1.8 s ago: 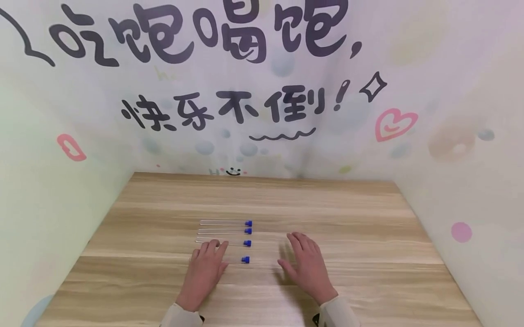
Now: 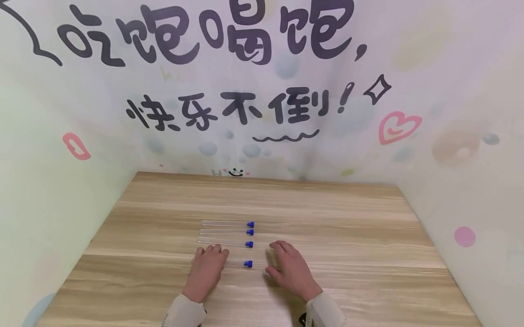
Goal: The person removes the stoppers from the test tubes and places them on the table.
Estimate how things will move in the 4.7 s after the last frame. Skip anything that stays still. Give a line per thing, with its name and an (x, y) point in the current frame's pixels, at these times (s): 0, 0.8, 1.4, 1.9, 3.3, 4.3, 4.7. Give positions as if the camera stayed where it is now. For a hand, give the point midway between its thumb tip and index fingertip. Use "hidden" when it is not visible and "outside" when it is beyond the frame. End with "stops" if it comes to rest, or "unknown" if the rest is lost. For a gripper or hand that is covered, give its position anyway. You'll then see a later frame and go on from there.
clear test tube: (223, 263) (241, 259) (251, 257) (258, 260) (261, 260) (259, 257) (255, 254)
blue stopper: (248, 263) (266, 259) (277, 257) (284, 261) (287, 261) (286, 258) (291, 255)
left hand: (224, 261) (239, 259) (248, 258) (254, 260) (256, 260) (255, 258) (251, 255)
right hand: (267, 256) (268, 258) (274, 259) (283, 262) (286, 264) (285, 259) (289, 255)

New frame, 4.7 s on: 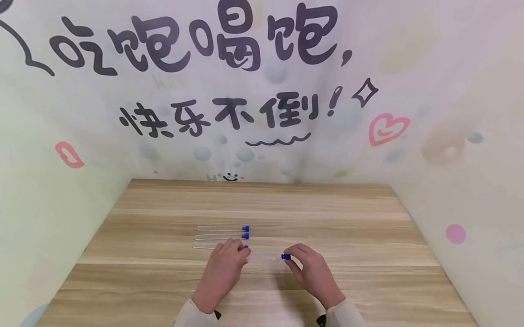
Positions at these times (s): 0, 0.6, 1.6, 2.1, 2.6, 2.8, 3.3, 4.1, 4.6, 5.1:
clear test tube: (250, 257) (236, 256) (227, 266) (224, 268) stops
blue stopper: (286, 257) (293, 256) (310, 264) (311, 268) stops
left hand: (246, 259) (238, 259) (228, 266) (222, 269) (222, 270) (222, 272) (223, 270) (225, 262) (226, 249) (230, 244)
right hand: (283, 258) (291, 257) (308, 266) (309, 270) (310, 272) (310, 273) (310, 273) (311, 264) (303, 252) (294, 246)

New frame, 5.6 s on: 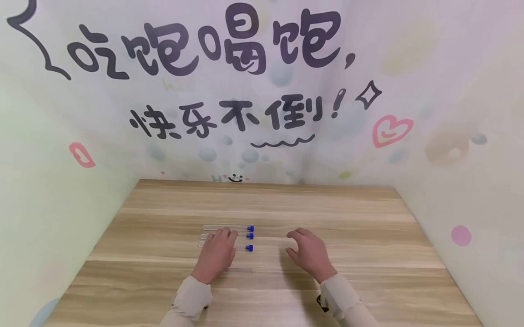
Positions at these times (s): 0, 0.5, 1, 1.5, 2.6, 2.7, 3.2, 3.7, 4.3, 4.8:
clear test tube: (224, 247) (224, 247) (224, 247) (225, 246) (232, 247) (235, 247) (245, 248) (251, 251) (258, 252) (257, 253)
blue stopper: (249, 248) (249, 248) (249, 248) (249, 247) (257, 247) (259, 247) (270, 248) (277, 251) (285, 252) (283, 253)
left hand: (233, 242) (227, 240) (224, 240) (222, 242) (229, 245) (231, 245) (241, 246) (247, 246) (254, 250) (250, 249)
right hand: (285, 243) (274, 245) (267, 247) (264, 246) (263, 247) (264, 247) (267, 249) (274, 254) (281, 254) (280, 255)

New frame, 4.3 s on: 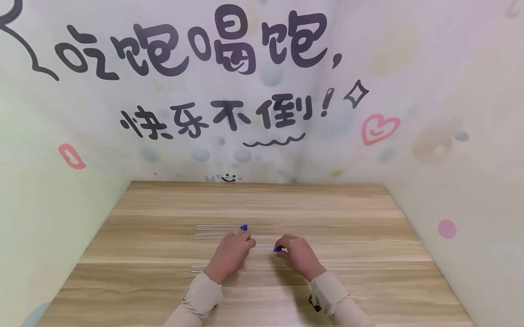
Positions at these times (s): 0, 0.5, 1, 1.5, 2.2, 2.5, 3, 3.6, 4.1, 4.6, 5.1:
clear test tube: (251, 250) (250, 250) (248, 249) (246, 248) (240, 245) (235, 243) (227, 244) (222, 247) stops
blue stopper: (278, 249) (276, 249) (275, 248) (273, 247) (279, 242) (287, 239) (299, 240) (305, 245) (305, 250) stops
left hand: (247, 248) (243, 247) (240, 248) (238, 247) (237, 243) (235, 241) (226, 242) (219, 246) stops
right hand: (274, 251) (274, 252) (272, 249) (270, 249) (276, 244) (284, 241) (296, 242) (303, 247) (302, 251) stops

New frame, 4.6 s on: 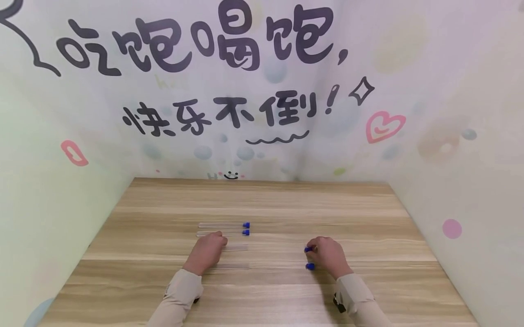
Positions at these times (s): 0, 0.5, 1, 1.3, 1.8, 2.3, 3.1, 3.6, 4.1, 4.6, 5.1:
left hand: (220, 247) (221, 246) (224, 245) (224, 240) (225, 233) stops
right hand: (306, 251) (305, 252) (303, 245) (301, 239) (295, 230) (284, 226) (271, 226) (265, 228) (258, 231) stops

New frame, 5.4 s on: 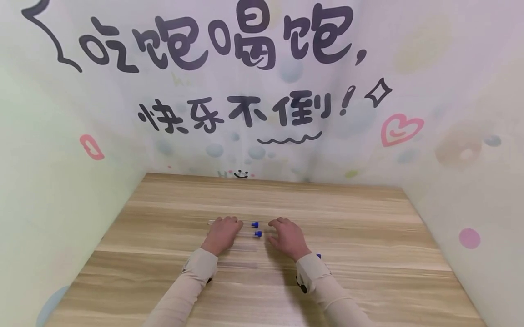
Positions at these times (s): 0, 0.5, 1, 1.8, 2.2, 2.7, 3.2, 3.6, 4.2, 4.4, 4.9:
clear test tube: (233, 233) (241, 232) (249, 230) (261, 231) (264, 233) (263, 235) (261, 236) (261, 235) (260, 233) (260, 233) (256, 231)
blue stopper: (258, 233) (265, 232) (273, 231) (286, 232) (290, 236) (289, 240) (288, 240) (289, 237) (290, 234) (290, 232) (295, 231)
left hand: (236, 229) (242, 228) (250, 227) (259, 228) (259, 230) (258, 232) (257, 233) (256, 232) (256, 230) (256, 229) (253, 227)
right hand: (268, 231) (269, 232) (272, 232) (283, 234) (287, 239) (287, 242) (286, 243) (287, 239) (288, 236) (288, 235) (292, 233)

